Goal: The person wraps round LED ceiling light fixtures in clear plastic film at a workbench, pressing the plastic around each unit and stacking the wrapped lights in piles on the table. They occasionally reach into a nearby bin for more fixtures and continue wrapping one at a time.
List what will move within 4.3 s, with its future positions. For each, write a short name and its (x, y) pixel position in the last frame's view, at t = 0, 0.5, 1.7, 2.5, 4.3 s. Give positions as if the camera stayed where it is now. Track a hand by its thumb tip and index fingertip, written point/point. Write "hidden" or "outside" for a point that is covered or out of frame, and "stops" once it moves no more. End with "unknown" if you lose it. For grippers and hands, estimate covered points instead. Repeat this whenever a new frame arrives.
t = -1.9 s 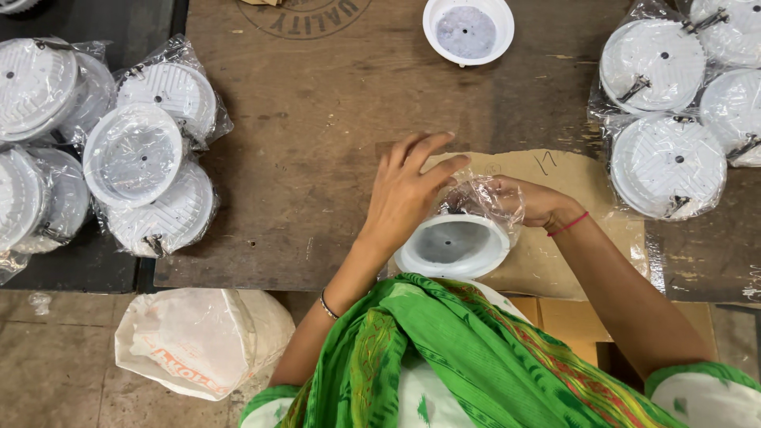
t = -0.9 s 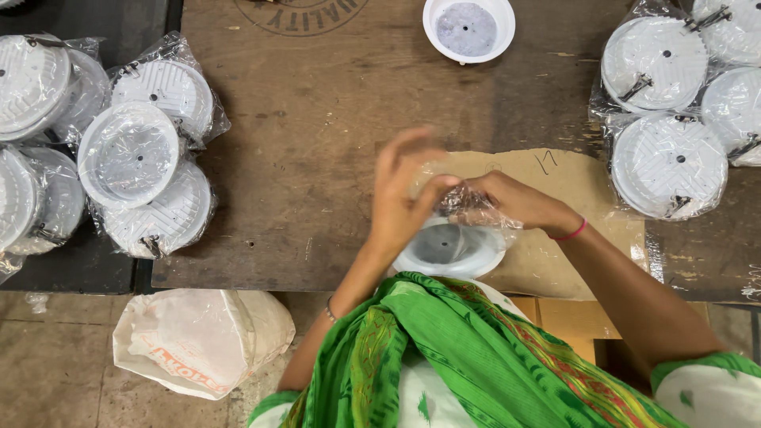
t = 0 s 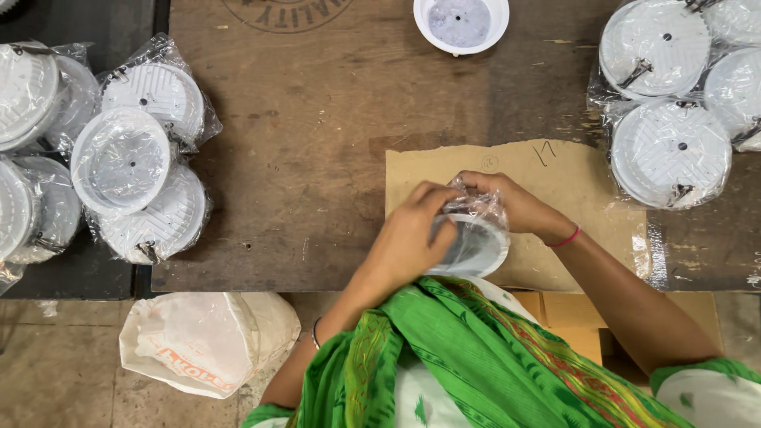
round white LED fixture in clear plastic: (468, 244) (472, 247) (464, 244) (444, 250) hidden
left hand: (459, 222)/(455, 188) (472, 211)/(458, 194) (452, 221)/(447, 209) (429, 206)/(429, 188) (369, 281)/(355, 267)
right hand: (456, 214)/(449, 202) (463, 213)/(449, 197) (457, 199)/(448, 195) (441, 209)/(442, 204) (475, 168)/(477, 148)

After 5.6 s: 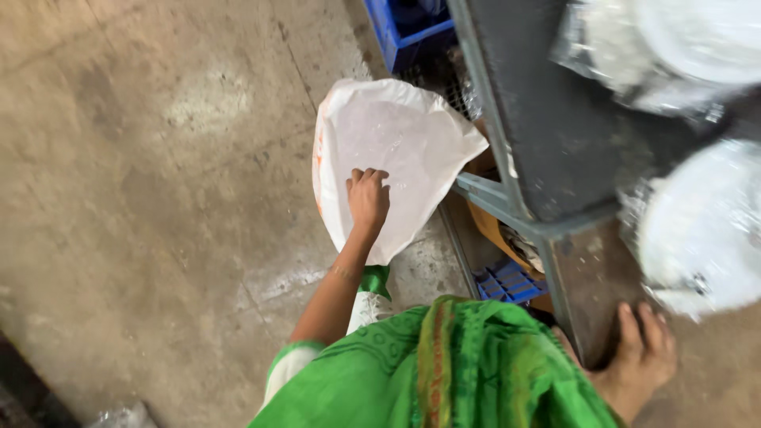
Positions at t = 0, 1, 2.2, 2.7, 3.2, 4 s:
clear plastic bag: hidden outside (698, 403) (657, 417) (709, 310) (698, 302)
left hand: (387, 187)/(385, 175) outside (702, 318)/(668, 309) (683, 340)/(663, 321) (661, 242)/(647, 229) (716, 307)/(751, 261)
right hand: (568, 334)/(625, 310) outside outside (633, 418)/(680, 398) (679, 321)/outside (634, 391)/(697, 366)

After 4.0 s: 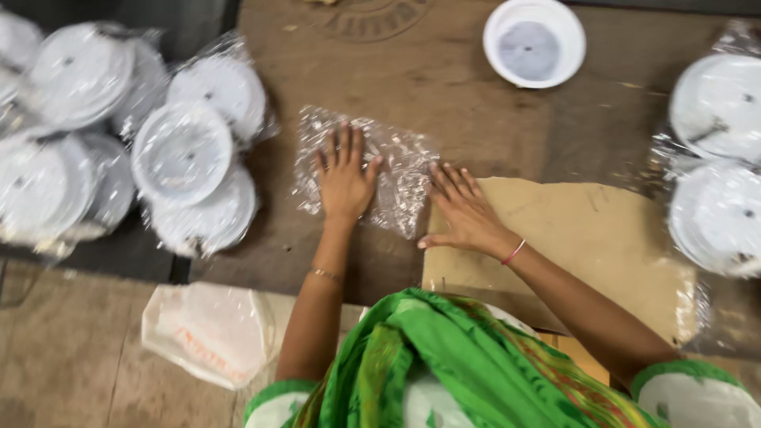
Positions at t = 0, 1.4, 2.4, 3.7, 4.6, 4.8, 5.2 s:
round white LED fixture: (534, 43) (490, 222) (454, 185) (489, 279) (500, 287) stops
clear plastic bag: (364, 170) (401, 180) (467, 188) (496, 255) (503, 267) (503, 269) (508, 279)
left hand: (379, 158)/(355, 128) (476, 201)/(469, 173) (468, 252)/(501, 210) (471, 201)/(494, 194) (479, 217)/(487, 198) (489, 245)/(511, 239) (510, 264)/(512, 252)
right hand: (421, 237)/(432, 181) (534, 224)/(519, 219) (496, 213)/(490, 205) (512, 242)/(493, 220) (516, 263)/(503, 244) stops

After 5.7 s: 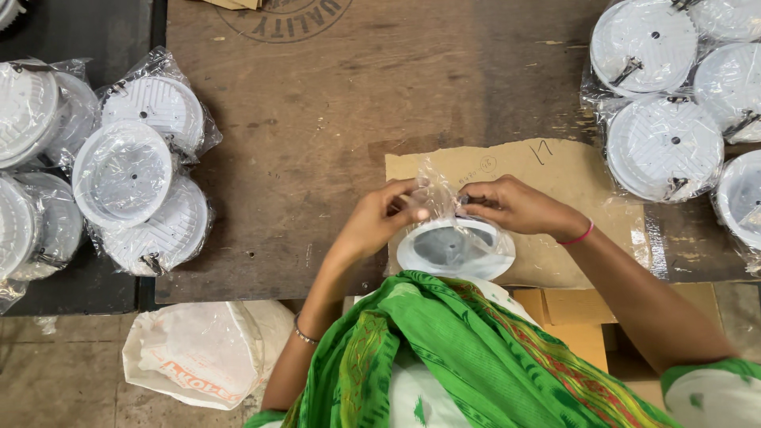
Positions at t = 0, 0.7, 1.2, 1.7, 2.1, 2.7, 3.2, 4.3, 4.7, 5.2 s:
round white LED fixture: (454, 247) (476, 249) (474, 249) (463, 250) (452, 250) (453, 249) (464, 246) (554, 227) (732, 220) (725, 197)
clear plastic bag: (453, 229) (473, 236) (473, 237) (464, 238) (455, 243) (454, 243) (464, 241) (554, 227) (732, 220) (728, 195)
left hand: (428, 215)/(422, 183) (442, 226)/(463, 182) (472, 225)/(466, 210) (446, 203)/(456, 184) (450, 207)/(490, 202) (442, 215)/(453, 210) (452, 225)/(447, 211) (531, 210)/(566, 207) (605, 259)/(656, 232) (562, 244)/(580, 221)
right hand: (464, 214)/(456, 208) (468, 214)/(460, 199) (472, 216)/(454, 201) (469, 213)/(451, 195) (479, 214)/(463, 212) (457, 215)/(449, 208) (460, 209)/(456, 208) (617, 217)/(584, 196) outside outside

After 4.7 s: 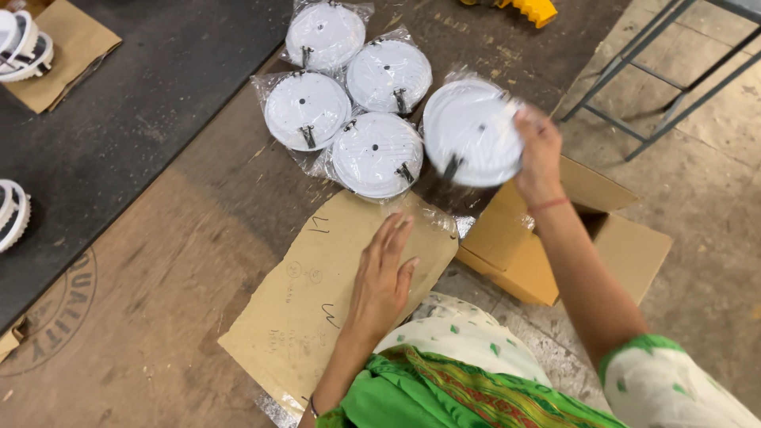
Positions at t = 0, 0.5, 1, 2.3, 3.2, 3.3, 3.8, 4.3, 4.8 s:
round white LED fixture: (478, 136) (468, 117) (475, 119) (390, 132) hidden hidden hidden hidden hidden
clear plastic bag: (478, 136) (468, 115) (473, 115) (390, 132) hidden hidden hidden hidden hidden
left hand: (415, 261)/(412, 221) (393, 269)/(386, 243) (375, 297)/(366, 276) (349, 349)/(331, 334) outside outside outside outside outside
right hand: (514, 116)/(509, 109) (500, 99)/(514, 87) (484, 124)/(521, 99) (367, 121)/(365, 108) outside outside (297, 371)/(286, 369) outside outside

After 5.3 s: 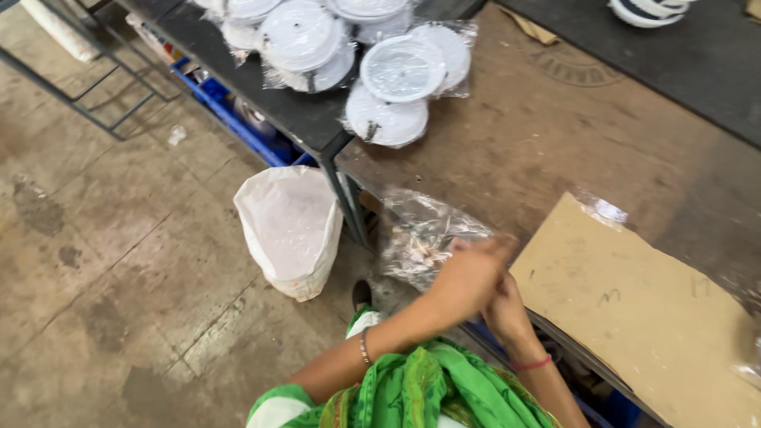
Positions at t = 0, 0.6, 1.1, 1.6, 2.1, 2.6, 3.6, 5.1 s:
clear plastic bag: (430, 238) (547, 246) (531, 192) (512, 180) (516, 181) (523, 186) (524, 182) (491, 175)
stack of round white LED fixtures: (650, 11) (650, 11) (650, 11) (650, 11) (650, 11) (650, 11) (650, 11) (708, 202)
left hand: (493, 278)/(512, 241) (522, 202)/(500, 167) (491, 138)/(485, 139) (507, 144)/(518, 130) (519, 179)/(532, 152) (530, 180)/(537, 146) (524, 159)/(524, 129) (498, 154)/(503, 125)
right hand: (477, 269)/(471, 245) (520, 216)/(580, 176) (513, 226)/(548, 200) (494, 242)/(538, 238) (494, 246)/(509, 238) (533, 232)/(560, 217) (669, 37)/(640, 64) (702, 266)/(702, 262)

